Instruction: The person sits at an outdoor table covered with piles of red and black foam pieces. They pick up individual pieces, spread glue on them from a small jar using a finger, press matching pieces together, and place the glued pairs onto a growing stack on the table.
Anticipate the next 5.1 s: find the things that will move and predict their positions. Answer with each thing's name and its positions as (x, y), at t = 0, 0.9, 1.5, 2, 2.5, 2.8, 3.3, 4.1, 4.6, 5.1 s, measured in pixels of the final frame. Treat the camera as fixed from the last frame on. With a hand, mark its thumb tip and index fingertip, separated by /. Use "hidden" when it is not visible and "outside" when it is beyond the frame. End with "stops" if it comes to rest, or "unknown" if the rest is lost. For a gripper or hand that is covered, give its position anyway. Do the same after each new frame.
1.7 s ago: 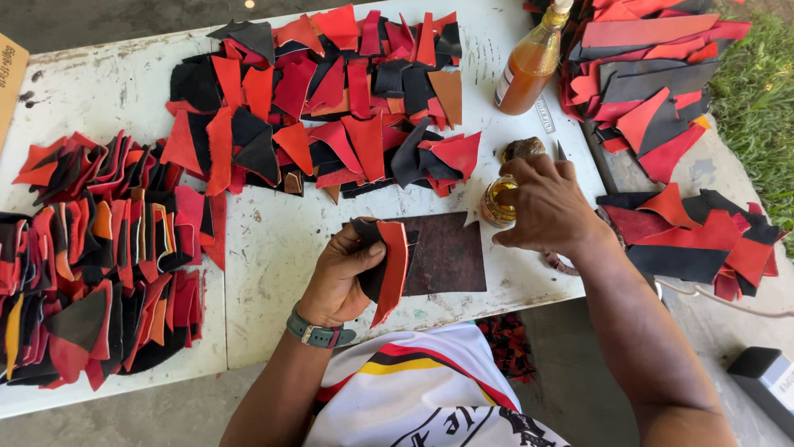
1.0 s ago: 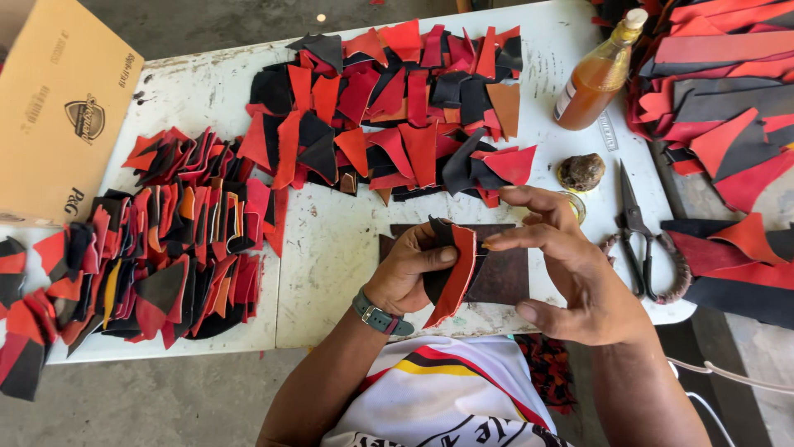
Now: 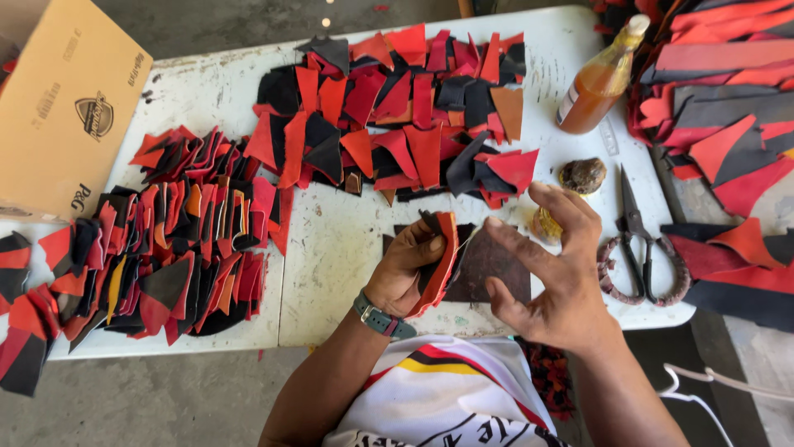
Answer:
black and red foam pieces bunch: (437, 261) (441, 257) (432, 251) (425, 223) (430, 241) (431, 242) (418, 238) (436, 242) (455, 235) (454, 246)
left hand: (436, 238)/(447, 223) (434, 236)/(441, 218) (427, 230)/(431, 216) (432, 239)/(429, 212) (429, 242)/(426, 213) (426, 244)/(427, 213) (413, 237)/(412, 216) (433, 244)/(434, 221) (453, 239)/(458, 216) (450, 244)/(459, 220)
right hand: (490, 286)/(491, 229) (463, 312)/(474, 241) (461, 296)/(449, 240) (456, 254)/(490, 206) (456, 309)/(462, 249) (449, 319)/(457, 252) (440, 322)/(453, 265) (570, 227)/(569, 207) (501, 328)/(497, 268) (491, 274)/(491, 212)

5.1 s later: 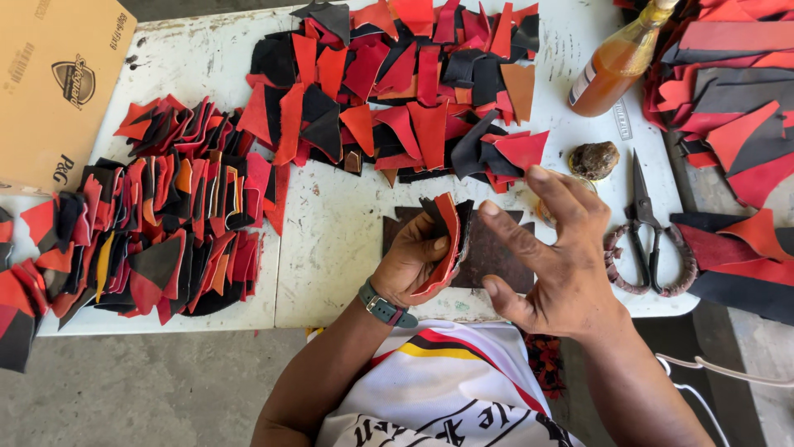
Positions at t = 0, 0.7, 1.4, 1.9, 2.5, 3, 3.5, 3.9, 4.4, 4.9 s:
black and red foam pieces bunch: (445, 242) (443, 223) (451, 231) (451, 252) (456, 231) (451, 224) (437, 228) (468, 156) (501, 128) (497, 124)
left hand: (441, 240)/(452, 214) (437, 221)/(445, 206) (439, 228)/(444, 206) (445, 250)/(456, 216) (450, 237)/(447, 207) (437, 217)/(433, 209) (432, 245)/(434, 245) (471, 156)/(470, 137) (513, 120)/(505, 95) (505, 131)/(492, 65)
right hand: (482, 278)/(486, 212) (476, 313)/(471, 257) (485, 323)/(484, 265) (485, 276)/(489, 215) (519, 322)/(503, 261) (546, 277)/(550, 228) (537, 276)/(544, 228) (538, 266)/(546, 225) (558, 255)/(572, 212) (549, 264)/(561, 222)

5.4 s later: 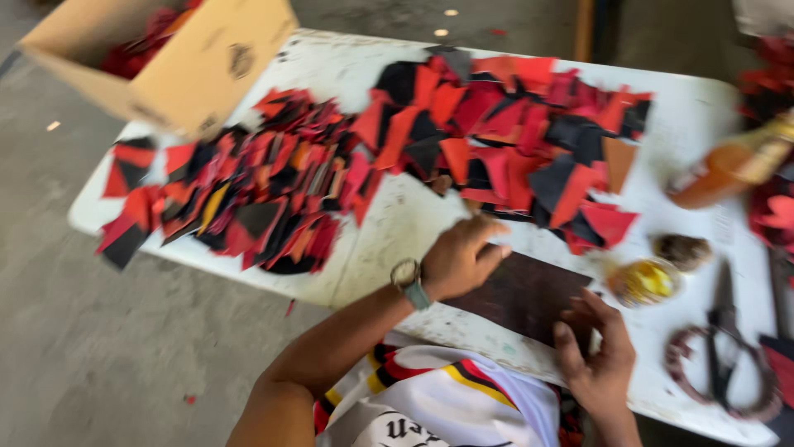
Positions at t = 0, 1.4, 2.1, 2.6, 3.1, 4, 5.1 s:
red, crimson and black foam pieces bunch: (252, 225) (237, 201) (232, 180) (493, 218) (525, 213) (533, 213) (554, 218)
left hand: (506, 251)/(503, 231) (241, 226)/(226, 206) (188, 189)/(193, 182) (460, 266)/(470, 198) (501, 213)/(509, 191) (526, 220)/(502, 162) (531, 203)/(520, 156)
right hand: (563, 325)/(586, 293) (469, 276)/(485, 243) (465, 267)/(486, 232) (525, 217)/(577, 170) (539, 232)/(583, 183) (543, 216)/(607, 166) (589, 219)/(626, 177)

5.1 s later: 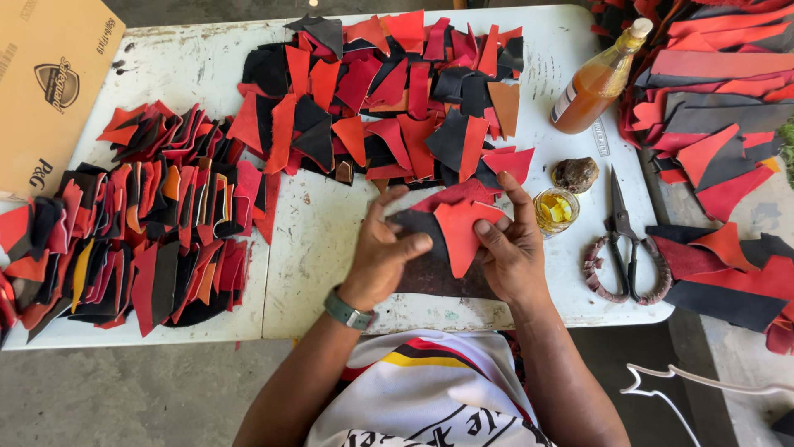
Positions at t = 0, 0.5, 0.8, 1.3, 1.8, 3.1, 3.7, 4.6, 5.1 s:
red, crimson and black foam pieces bunch: (455, 226) (448, 257) (444, 250) (431, 211) (455, 214) (452, 215) (430, 211) (460, 205) (462, 197)
left hand: (427, 235)/(408, 190) (441, 266)/(432, 254) (435, 265)/(435, 243) (431, 227)/(432, 228) (461, 232)/(462, 194) (443, 221)/(449, 208) (429, 217)/(436, 193) (450, 211)/(459, 205) (454, 201)/(463, 191)
right hand: (481, 226)/(501, 180) (550, 233)/(562, 192) (543, 247)/(553, 208) (583, 268)/(586, 227) (488, 218)/(516, 165) (502, 268)/(514, 216) (554, 236)/(562, 204) (526, 280)/(525, 195) (508, 274)/(506, 212)

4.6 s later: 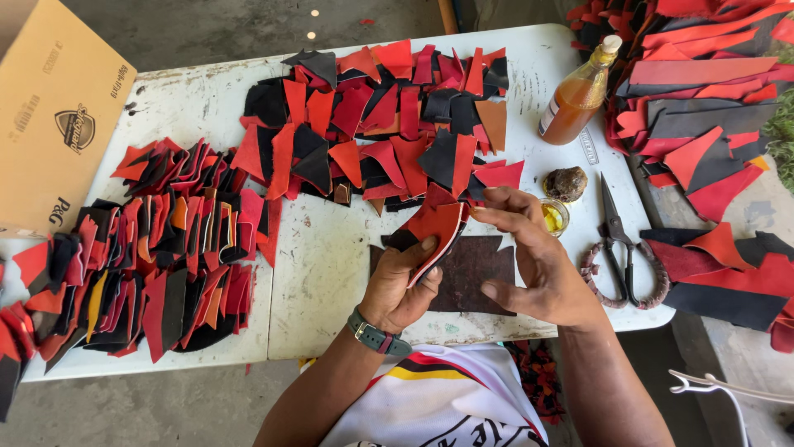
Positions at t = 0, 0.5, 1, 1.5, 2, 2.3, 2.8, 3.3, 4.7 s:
red, crimson and black foam pieces bunch: (432, 232) (433, 225) (432, 216) (425, 216) (439, 232) (433, 225) (426, 221) (417, 221) (434, 208)
left hand: (423, 238)/(432, 232) (425, 228)/(435, 219) (427, 223)/(434, 215) (421, 221)/(429, 210) (430, 237)/(438, 225) (428, 232)/(436, 221) (424, 229)/(425, 207) (415, 228)/(415, 207) (431, 216)/(438, 203)
right hand: (486, 300)/(478, 224) (472, 295)/(462, 240) (464, 288)/(454, 244) (451, 300)/(434, 262) (498, 244)/(479, 200) (475, 283)/(463, 231) (462, 296)/(454, 236) (553, 234)/(555, 212) (460, 310)/(451, 255)

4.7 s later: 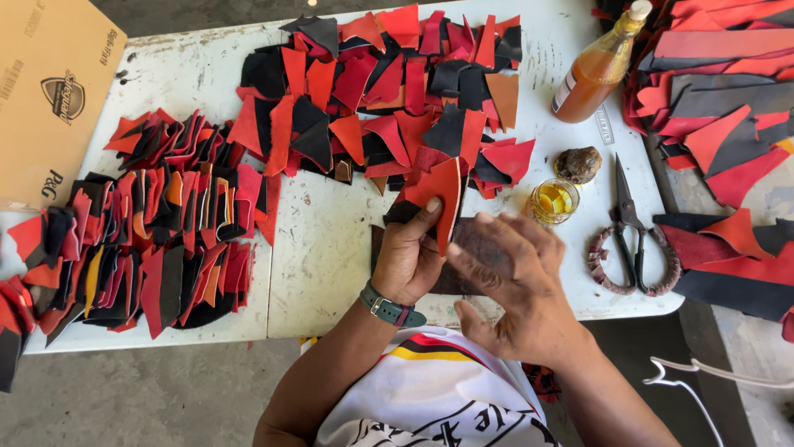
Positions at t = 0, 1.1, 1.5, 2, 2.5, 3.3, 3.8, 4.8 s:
red, crimson and black foam pieces bunch: (434, 195) (438, 212) (438, 216) (423, 210) (430, 206) (456, 222) (454, 214) (450, 216)
left hand: (431, 204)/(439, 190) (432, 218)/(441, 207) (430, 223)/(440, 217) (423, 219)/(429, 205) (426, 215)/(429, 194) (449, 227)/(460, 215) stops
right hand: (458, 304)/(450, 248) (476, 270)/(476, 215) (478, 265)/(471, 208) (526, 253)/(533, 206) (535, 236)/(545, 201) (519, 276)/(505, 202) (511, 281)/(494, 232) (497, 253)/(501, 200)

